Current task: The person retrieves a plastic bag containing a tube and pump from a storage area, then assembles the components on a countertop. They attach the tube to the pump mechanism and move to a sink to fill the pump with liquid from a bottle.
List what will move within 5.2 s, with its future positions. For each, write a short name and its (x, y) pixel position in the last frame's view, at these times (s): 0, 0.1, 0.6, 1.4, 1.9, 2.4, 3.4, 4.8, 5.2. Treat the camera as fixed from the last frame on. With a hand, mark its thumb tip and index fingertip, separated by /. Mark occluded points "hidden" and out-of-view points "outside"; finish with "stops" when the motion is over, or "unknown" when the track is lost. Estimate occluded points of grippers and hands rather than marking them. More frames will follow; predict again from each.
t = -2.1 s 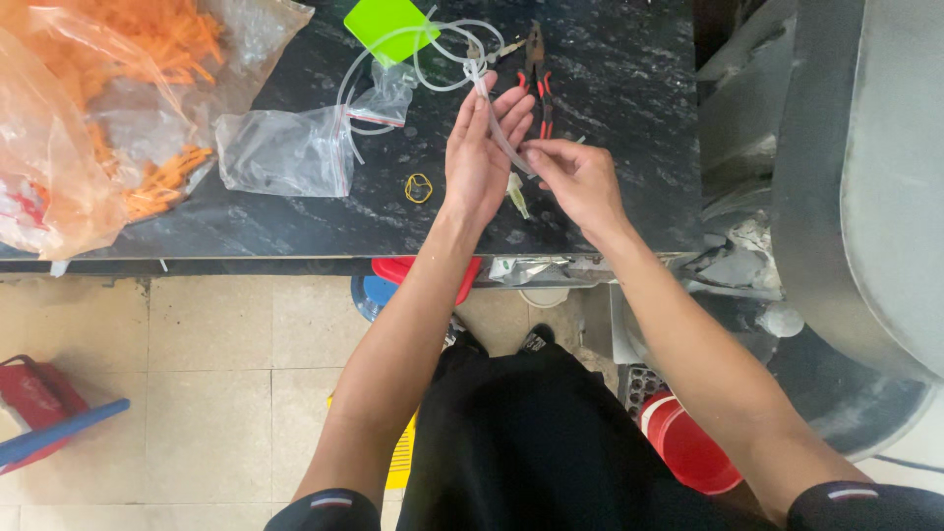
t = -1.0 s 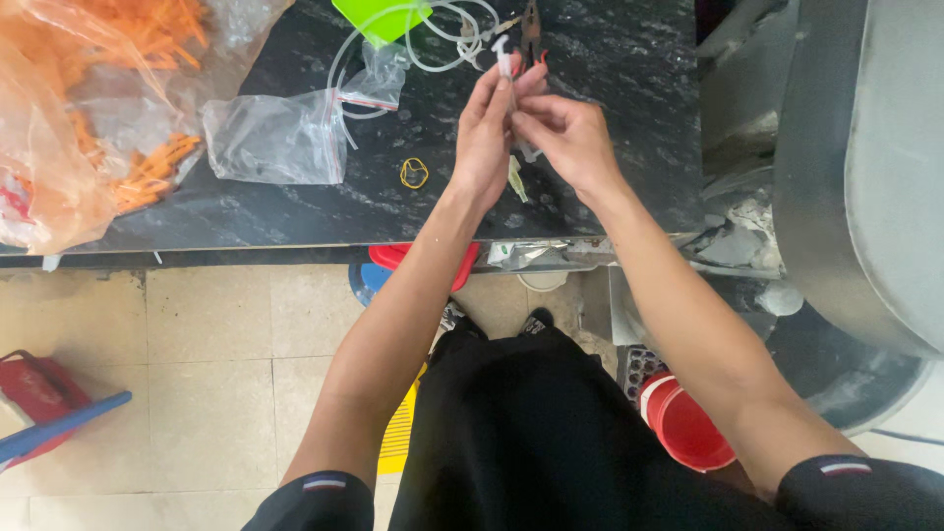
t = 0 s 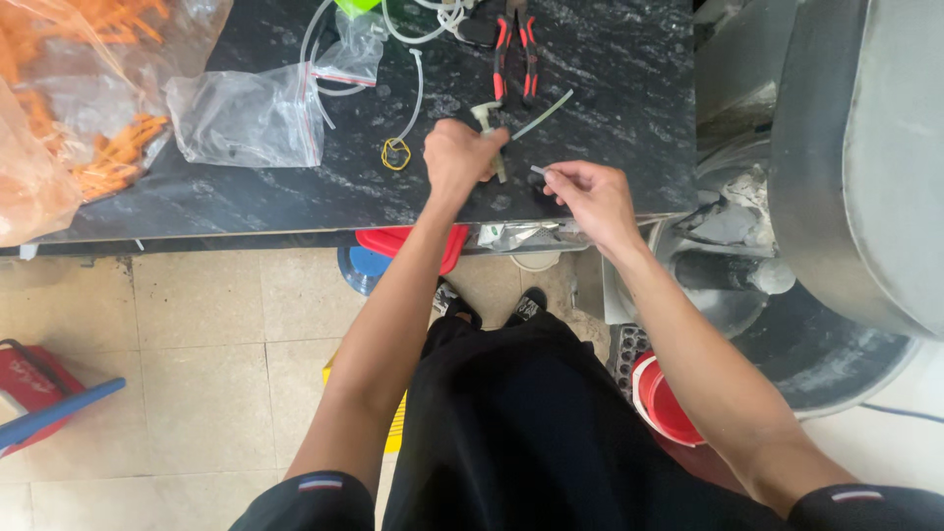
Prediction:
white soap pump head: (491, 136) (488, 129) (467, 67) (445, 39) (445, 42) outside (107, 171) outside outside
short clear tube: (546, 173) (545, 166) (539, 92) (549, 75) (552, 76) (495, 67) (306, 217) outside outside
left hand: (506, 130)/(482, 145) (494, 112)/(495, 132) (457, 53)/(486, 64) (466, 39)/(492, 32) (484, 50)/(495, 25) (409, 2)/outside (268, 183)/(278, 169) outside outside
right hand: (549, 176)/(545, 170) (549, 170)/(547, 162) (533, 96)/(539, 76) (549, 82)/(555, 65) (556, 81)/(559, 74) (582, 35)/(577, 14) (265, 124)/(245, 112) outside outside

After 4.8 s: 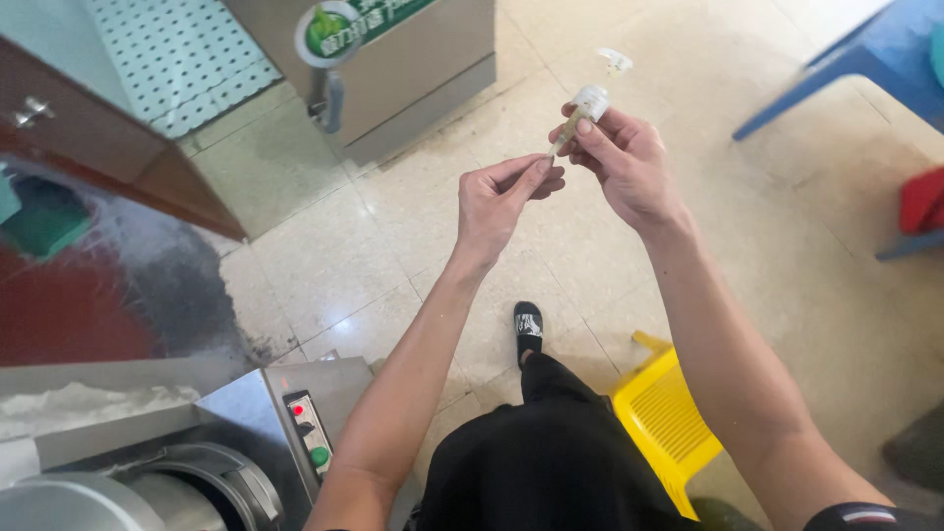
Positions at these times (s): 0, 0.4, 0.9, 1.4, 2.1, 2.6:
white soap pump head: (588, 103) outside outside outside outside outside
short clear tube: (544, 164) (361, 46) (130, 60) outside outside outside
left hand: (544, 164)/(552, 155) (359, 49)/(364, 39) (76, 55)/(118, 46) outside outside outside
right hand: (584, 124)/(566, 113) outside outside outside outside outside

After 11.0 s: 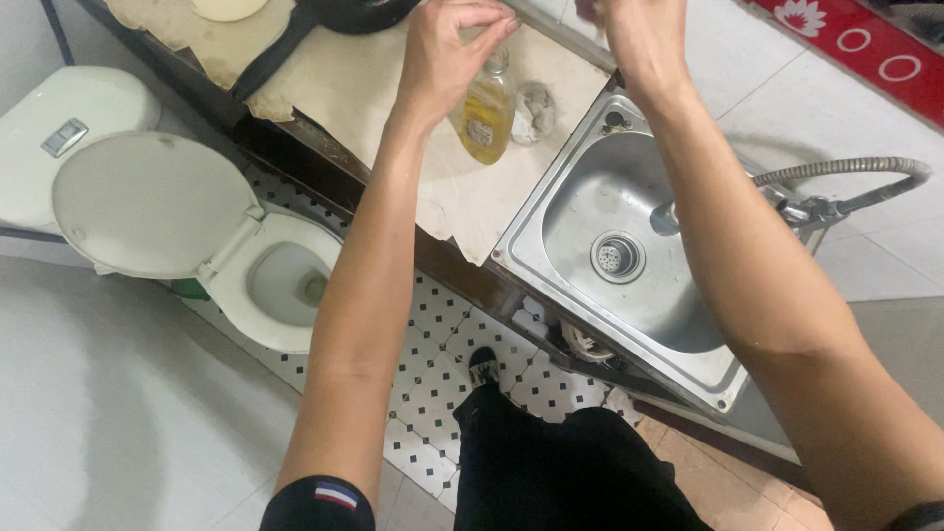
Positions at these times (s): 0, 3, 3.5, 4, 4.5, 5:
short clear tube: hidden hidden (591, 69) (655, 236) hidden hidden
left hand: (512, 22)/(508, 16) (507, 46)/(508, 41) (487, 96)/(484, 54) (644, 242)/(648, 219) (621, 227)/(624, 219) (608, 227)/(617, 230)

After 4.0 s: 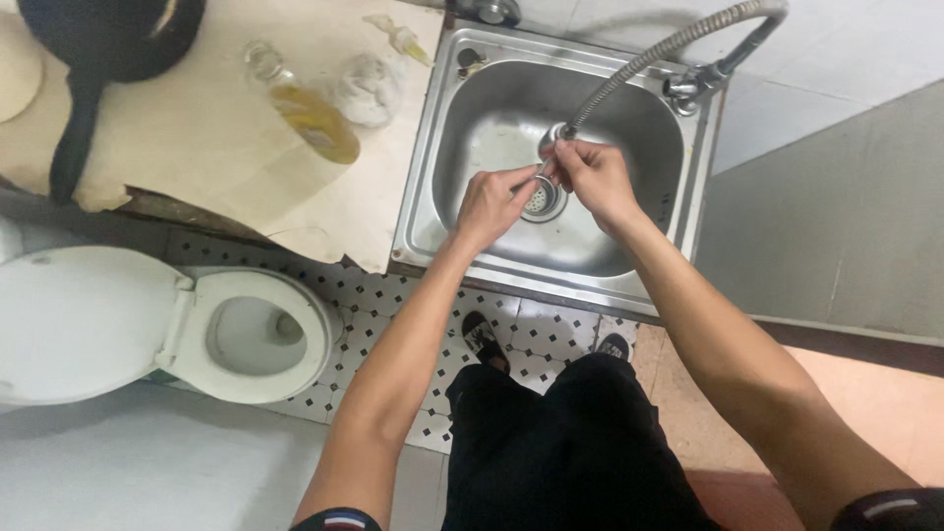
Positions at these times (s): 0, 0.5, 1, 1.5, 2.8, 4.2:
chrome faucet handle: (683, 91) (700, 84) (680, 94) (680, 94) (680, 94) (684, 84)
left hand: (536, 183)/(533, 156) (525, 164)/(528, 152) (519, 165)/(530, 163) (486, 171)/(488, 172) (529, 167)/(536, 165) (527, 171)/(529, 159)
right hand: (560, 144)/(548, 156) (640, 104)/(685, 56) (536, 168)/(531, 166) (517, 148)/(510, 148) (540, 169)/(535, 159) (671, 65)/(677, 68)

